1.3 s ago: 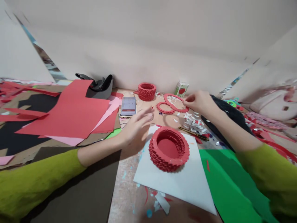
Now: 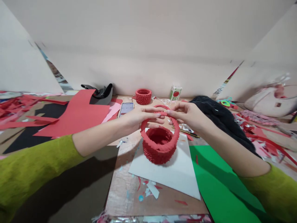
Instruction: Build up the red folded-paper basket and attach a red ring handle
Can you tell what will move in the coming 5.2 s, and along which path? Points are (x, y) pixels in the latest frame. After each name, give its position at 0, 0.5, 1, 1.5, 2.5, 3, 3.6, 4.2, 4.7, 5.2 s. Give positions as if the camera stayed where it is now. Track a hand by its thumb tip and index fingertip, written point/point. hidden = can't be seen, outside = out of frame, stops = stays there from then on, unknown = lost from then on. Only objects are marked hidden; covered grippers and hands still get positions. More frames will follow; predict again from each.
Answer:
red folded-paper ring: (160, 129) (159, 130) (161, 121) (164, 123) (160, 127) (156, 126) (163, 103) (165, 106) (159, 101) (153, 121)
left hand: (164, 115)/(168, 110) (159, 114)/(164, 109) (159, 108)/(161, 102) (159, 113)/(159, 108) (162, 106)/(163, 101) (154, 103)/(156, 98) (153, 83)/(152, 77) (157, 88)/(154, 79) (146, 84)/(142, 80) (144, 118)/(145, 110)
right hand: (165, 111)/(169, 114) (168, 116)/(166, 111) (174, 106)/(172, 100) (177, 114)/(174, 107) (170, 108)/(167, 104) (171, 102)/(165, 98) (140, 131)/(145, 125) (140, 124)/(143, 126) (145, 121)/(148, 115) (170, 122)/(167, 118)

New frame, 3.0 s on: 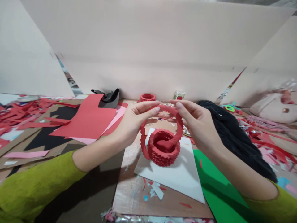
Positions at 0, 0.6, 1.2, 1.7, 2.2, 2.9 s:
red folded-paper ring: (161, 128) (168, 107) (171, 110) (165, 106) (159, 123) (164, 143)
left hand: (161, 107)/(162, 103) (160, 90)/(159, 85) (163, 94)/(161, 87) (154, 91)/(150, 87) (151, 121)/(151, 113) (160, 146)/(170, 137)
right hand: (176, 106)/(170, 103) (148, 132)/(152, 127) (148, 125)/(150, 128) (152, 123)/(154, 118) (175, 124)/(172, 121) (182, 149)/(180, 137)

